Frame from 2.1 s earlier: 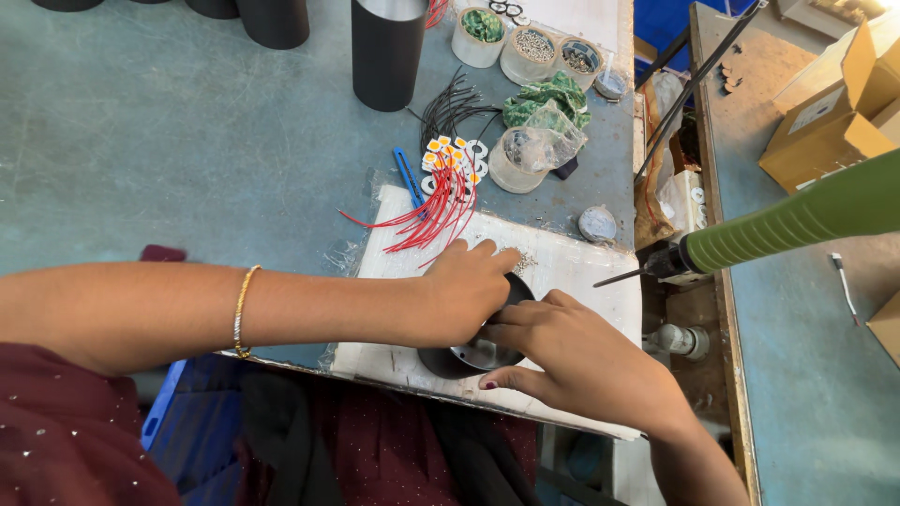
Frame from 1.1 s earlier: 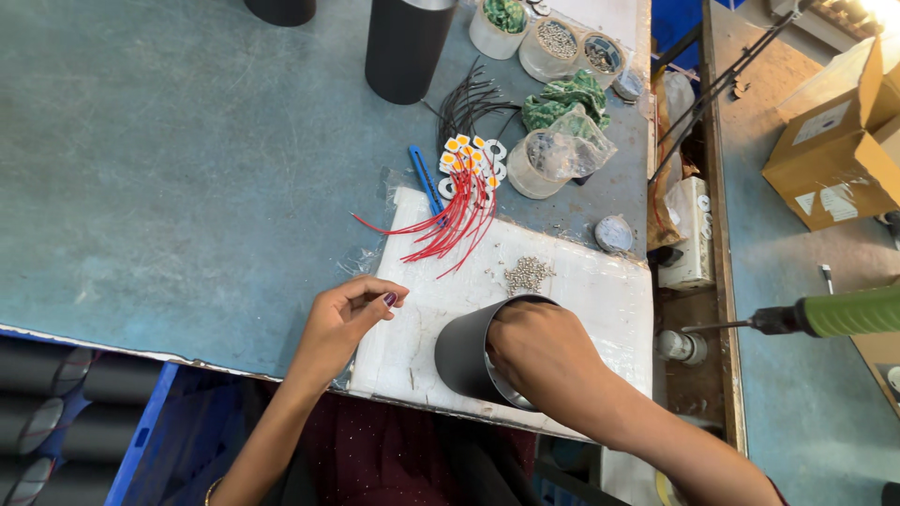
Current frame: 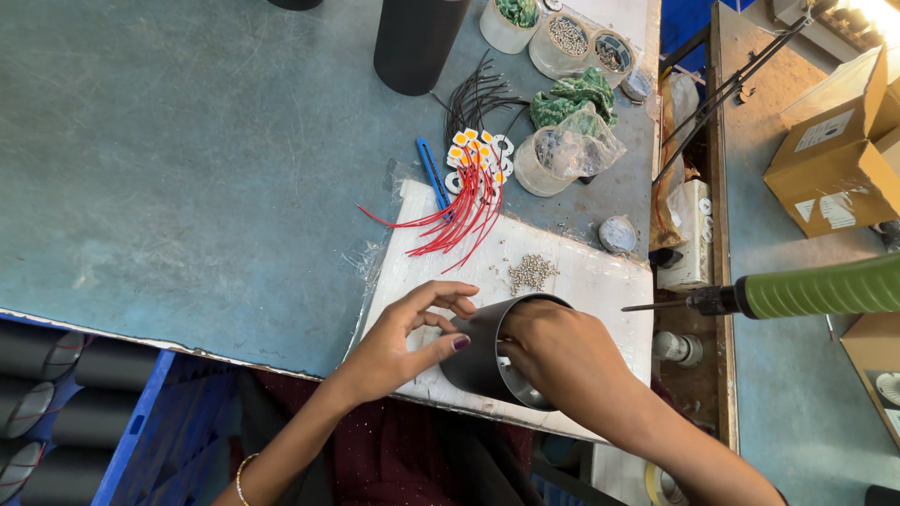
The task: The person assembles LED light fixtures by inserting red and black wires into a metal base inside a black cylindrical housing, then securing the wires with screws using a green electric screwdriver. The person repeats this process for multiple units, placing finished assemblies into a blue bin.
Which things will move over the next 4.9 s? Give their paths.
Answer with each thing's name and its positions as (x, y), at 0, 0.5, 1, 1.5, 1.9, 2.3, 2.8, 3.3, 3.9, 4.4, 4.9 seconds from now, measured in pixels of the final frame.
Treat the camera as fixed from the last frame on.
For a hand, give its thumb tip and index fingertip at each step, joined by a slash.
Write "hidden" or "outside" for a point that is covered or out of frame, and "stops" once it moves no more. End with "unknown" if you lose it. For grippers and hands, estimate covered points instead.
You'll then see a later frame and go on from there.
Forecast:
black cylindrical housing with metal base: (499, 351) (498, 349) (506, 347) (506, 375) (510, 379) (494, 366) (510, 385) (516, 385) (517, 385) (518, 372) (516, 372)
yellow LED chip with red and black wires: hidden hidden hidden (509, 371) (508, 384) (491, 372) hidden hidden hidden hidden hidden
left hand: (466, 345)/(477, 293) (481, 326)/(495, 300) (494, 339)/(501, 321) (498, 361)/(504, 338) (492, 379)/(505, 352) (470, 365)/(493, 336) (487, 375)/(499, 357) (491, 372)/(501, 350) (492, 372)/(498, 343) (496, 362)/(497, 337) (500, 361)/(500, 337)
right hand: (507, 354)/(516, 345) (507, 365)/(508, 358) (570, 442)/(590, 326) (460, 403)/(498, 331) (460, 410)/(500, 331) (450, 414)/(466, 358) (572, 486)/(567, 410) (526, 474)/(526, 396) (521, 476)/(528, 393) (498, 455)/(527, 391) (544, 436)/(528, 385)

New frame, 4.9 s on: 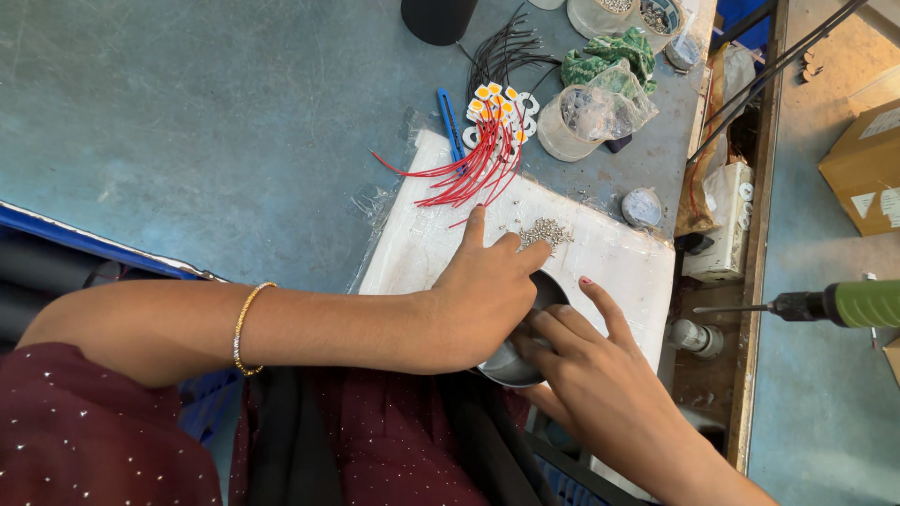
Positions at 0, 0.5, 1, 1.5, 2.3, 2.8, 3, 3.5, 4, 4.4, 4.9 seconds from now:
black cylindrical housing with metal base: (513, 329) (512, 326) (506, 318) (509, 321) (500, 323) stops
left hand: (498, 318)/(501, 295) (500, 316)/(503, 297) (492, 307)/(496, 288) (502, 312)/(501, 299) (487, 355)/(519, 302) (499, 346)/(511, 307) (491, 353)/(506, 312) (459, 336)/(470, 313) (498, 429)/(476, 324) (471, 423)/(463, 331) (477, 390)/(472, 255)
right hand: (534, 393)/(523, 342) (544, 386)/(518, 340) (533, 379)/(502, 328) (532, 380)/(507, 343) (469, 381)/(559, 281) (465, 380)/(555, 284) (462, 380)/(554, 286) (460, 390)/(549, 286) (462, 390)/(548, 292) (489, 396)/(552, 287) (525, 181)/(529, 159)

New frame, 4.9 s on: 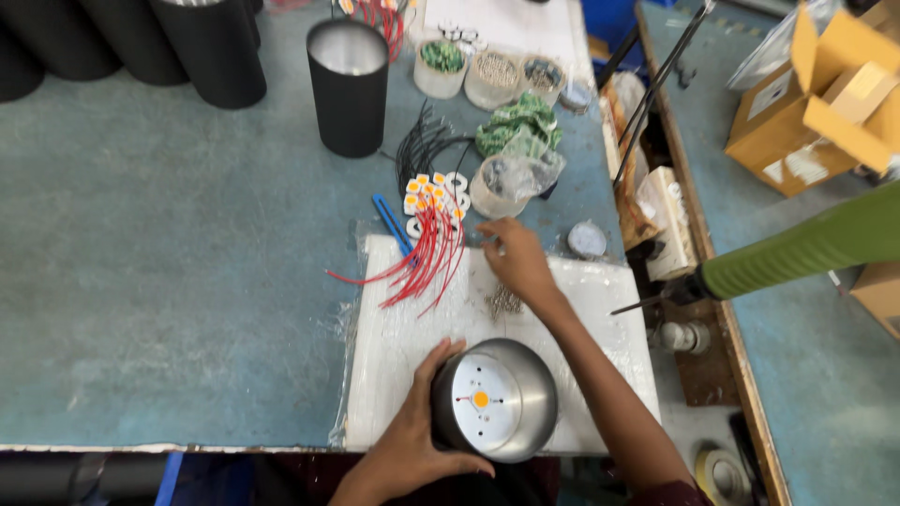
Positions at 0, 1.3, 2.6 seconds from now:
white plastic ring: hidden (406, 304) (312, 324)
right hand: (478, 246)/(476, 225) (470, 267)/(455, 228) (363, 340)/(324, 312)

